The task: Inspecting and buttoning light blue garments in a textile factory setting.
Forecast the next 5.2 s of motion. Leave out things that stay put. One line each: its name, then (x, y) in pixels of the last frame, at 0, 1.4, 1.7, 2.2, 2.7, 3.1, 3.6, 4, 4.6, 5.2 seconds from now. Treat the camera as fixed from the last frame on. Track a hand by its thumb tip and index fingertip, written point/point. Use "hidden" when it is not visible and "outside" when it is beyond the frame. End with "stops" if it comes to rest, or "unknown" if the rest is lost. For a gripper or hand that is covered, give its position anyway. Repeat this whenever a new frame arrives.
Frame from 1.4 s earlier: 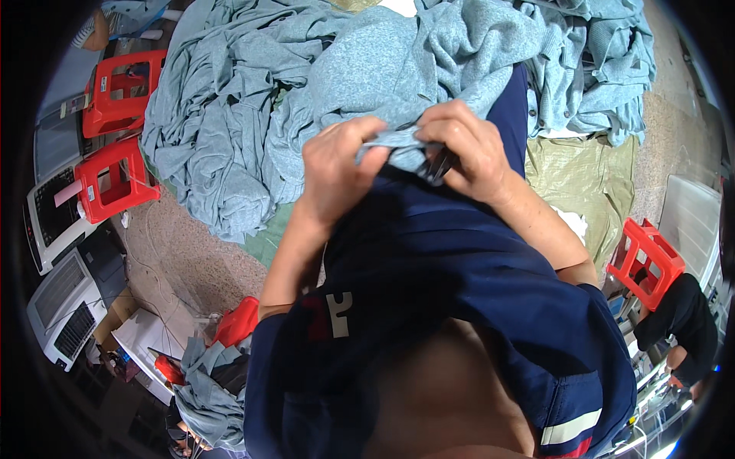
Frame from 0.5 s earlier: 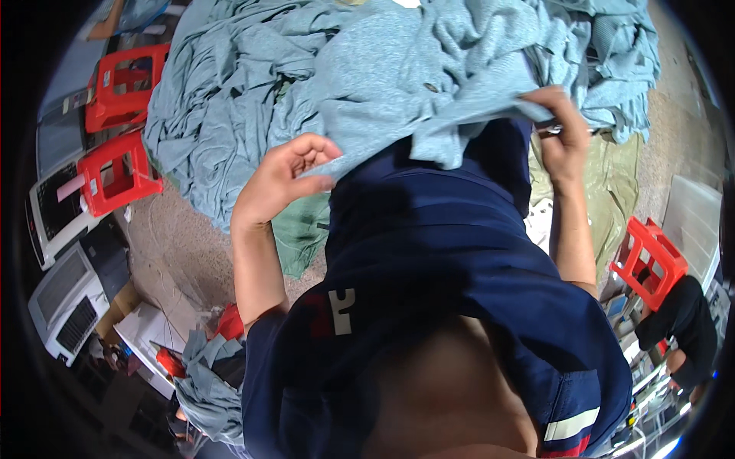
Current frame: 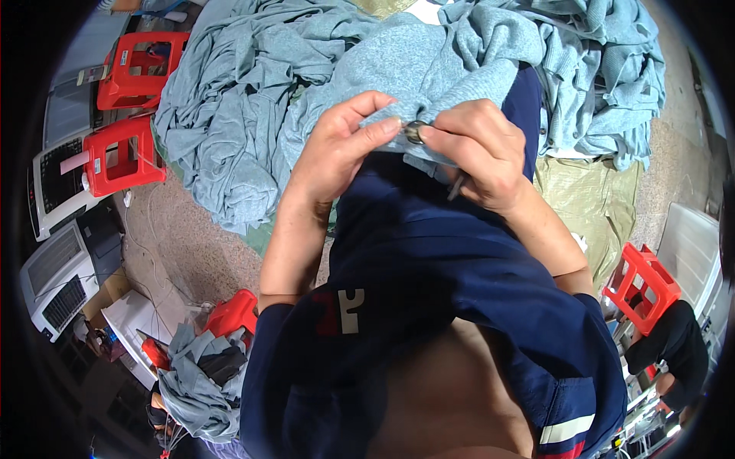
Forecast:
light blue buttoned cardigan: (423, 76) (440, 74) (459, 87) outside outside outside hidden hidden hidden hidden
light blue buttoned cardigan: hidden hidden (361, 74) (343, 128) (340, 123) (294, 102) (328, 84) (466, 132) (440, 119) (473, 137)
left hand: (394, 121)/(406, 112) (391, 132)/(392, 130) (326, 116)/(328, 117) (329, 152)/(315, 151) (297, 97)/(298, 96) (205, 108)/(216, 85) unknown
right hand: (438, 145)/(435, 130) (406, 134)/(401, 117) (424, 23)/(429, 21) unknown

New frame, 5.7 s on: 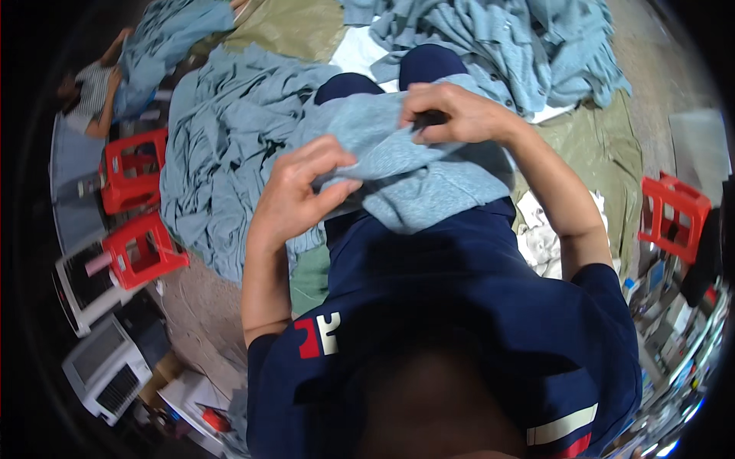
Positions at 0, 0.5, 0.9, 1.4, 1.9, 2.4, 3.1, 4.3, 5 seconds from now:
light blue buttoned cardigan: (408, 161) (397, 143) (441, 131) (416, 141) (408, 142) (413, 142) (377, 145) (377, 136) (380, 115)
small black thread snips: hidden (552, 100) hidden (650, 132) (633, 120) (580, 116) (433, 129) (467, 64) (411, 190)
left hand: (355, 188)/(348, 165) (400, 174)/(390, 166) (299, 140)/(291, 127) (318, 160)/(313, 144) (307, 163)/(312, 161) (331, 106)/(342, 110) (359, 167)/(336, 148) (305, 152)/(303, 142) (383, 164)/(379, 148)
right hand: (421, 139)/(412, 125) (560, 114)/(539, 96) unknown

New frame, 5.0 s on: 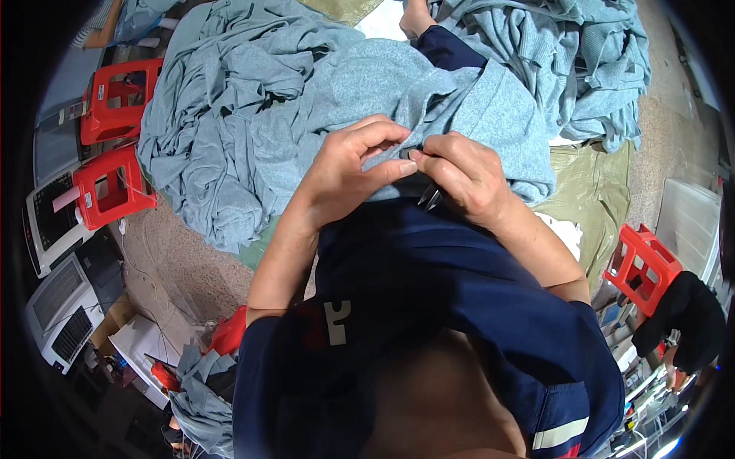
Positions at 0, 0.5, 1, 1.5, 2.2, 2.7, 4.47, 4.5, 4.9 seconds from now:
light blue buttoned cardigan: (419, 109) (415, 106) (417, 106) (408, 125) (422, 112) (411, 120) (411, 101) (411, 101) (412, 113)
small black thread snips: (431, 196) (430, 174) (431, 180) (477, 132) (471, 202) hidden (448, 180) (446, 183) (472, 117)
left hand: (408, 161)/(407, 143) (404, 159)/(399, 138) (399, 160)/(396, 154) (314, 164)/(318, 147) (397, 136)/(396, 125) (332, 183)/(320, 186) (415, 153)/(401, 163) (414, 152)/(401, 161) (332, 143)/(334, 128)
right hand: (424, 166)/(427, 159) (426, 161)/(426, 152) (422, 160)/(433, 160) (481, 134)/(477, 120) (453, 181)/(443, 170) (500, 150)/(489, 135) (428, 154)/(438, 153) (427, 159)/(437, 157) (462, 121)/(458, 101)

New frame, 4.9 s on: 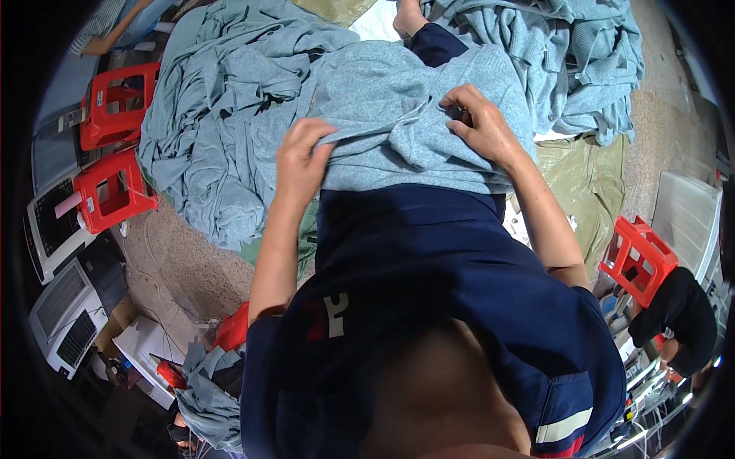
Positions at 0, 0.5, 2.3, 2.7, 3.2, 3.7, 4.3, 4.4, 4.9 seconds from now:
light blue buttoned cardigan: (404, 115) (403, 121) (384, 96) (395, 100) (405, 102) (409, 118) (393, 115) (391, 116) (396, 101)
small black thread snips: (462, 116) (446, 94) (439, 147) (441, 145) (438, 144) (496, 85) (522, 78) (523, 80) (429, 167)
left hand: (329, 145)/(331, 131) (288, 150)/(289, 147) (404, 158)/(400, 134) (404, 154)/(394, 136) (368, 134)/(372, 120) (327, 137)/(327, 130) (351, 148)/(344, 141) (346, 152)/(344, 145) (385, 128)/(390, 117)
right hand: (453, 120)/(449, 102) (450, 103)/(444, 90) (409, 148)/(409, 128) (416, 145)/(428, 137) (438, 137)/(433, 120) (490, 90)/(487, 76) (511, 77)/(507, 62) (511, 77)/(507, 63) (426, 144)/(417, 131)

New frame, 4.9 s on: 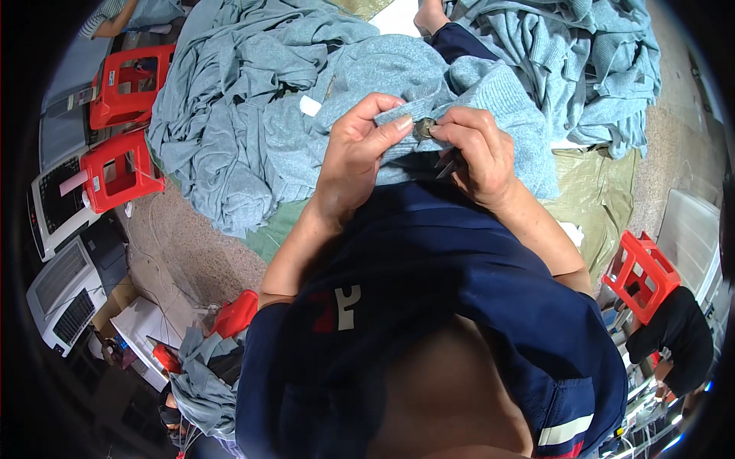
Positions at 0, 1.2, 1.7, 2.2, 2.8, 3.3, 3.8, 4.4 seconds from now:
light blue buttoned cardigan: (419, 96) (410, 93) (410, 93) (415, 98) (429, 104) (437, 110) (417, 109) (418, 81)
small black thread snips: (448, 165) (453, 147) (456, 143) (459, 145) (510, 73) (486, 67) (506, 94) (437, 154)
left hand: (406, 122)/(411, 112) (428, 153)/(418, 131) (435, 147)/(419, 131) (401, 118)/(411, 119) (418, 145)/(422, 147) (386, 134)/(390, 128) (391, 113)/(392, 97) (404, 91)/(409, 83)
right hand: (446, 143)/(439, 128) (433, 142)/(425, 122) (440, 141)/(439, 129) (450, 138)/(442, 120) (501, 68)/(491, 54) (483, 75)/(478, 59) (503, 98)/(508, 93) (431, 125)/(425, 111)

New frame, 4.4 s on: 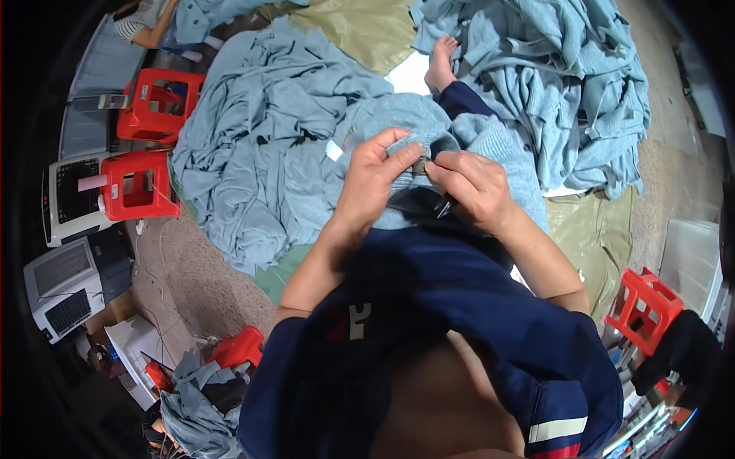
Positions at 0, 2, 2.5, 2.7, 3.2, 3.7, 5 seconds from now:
light blue buttoned cardigan: (431, 143) (436, 168) outside outside (473, 0) (473, 0) hidden
light blue buttoned cardigan: hidden hidden (313, 198) (316, 218) (331, 194) (349, 172) (462, 160)
small black thread snips: (444, 204) hidden hidden hidden hidden hidden (580, 204)
left hand: (419, 150)/(423, 143) (351, 181)/(351, 177) (321, 222)/(311, 221) (320, 220)/(315, 224) (326, 215)/(326, 221) (430, 187)/(426, 167) (317, 132)/(319, 119)
right hand: (440, 180)/(435, 168) (436, 98)/(437, 92) (424, 80)/(431, 59) (433, 65)/(452, 39) (499, 86)/(494, 85) (414, 156)/(413, 144) (567, 206)/(557, 194)

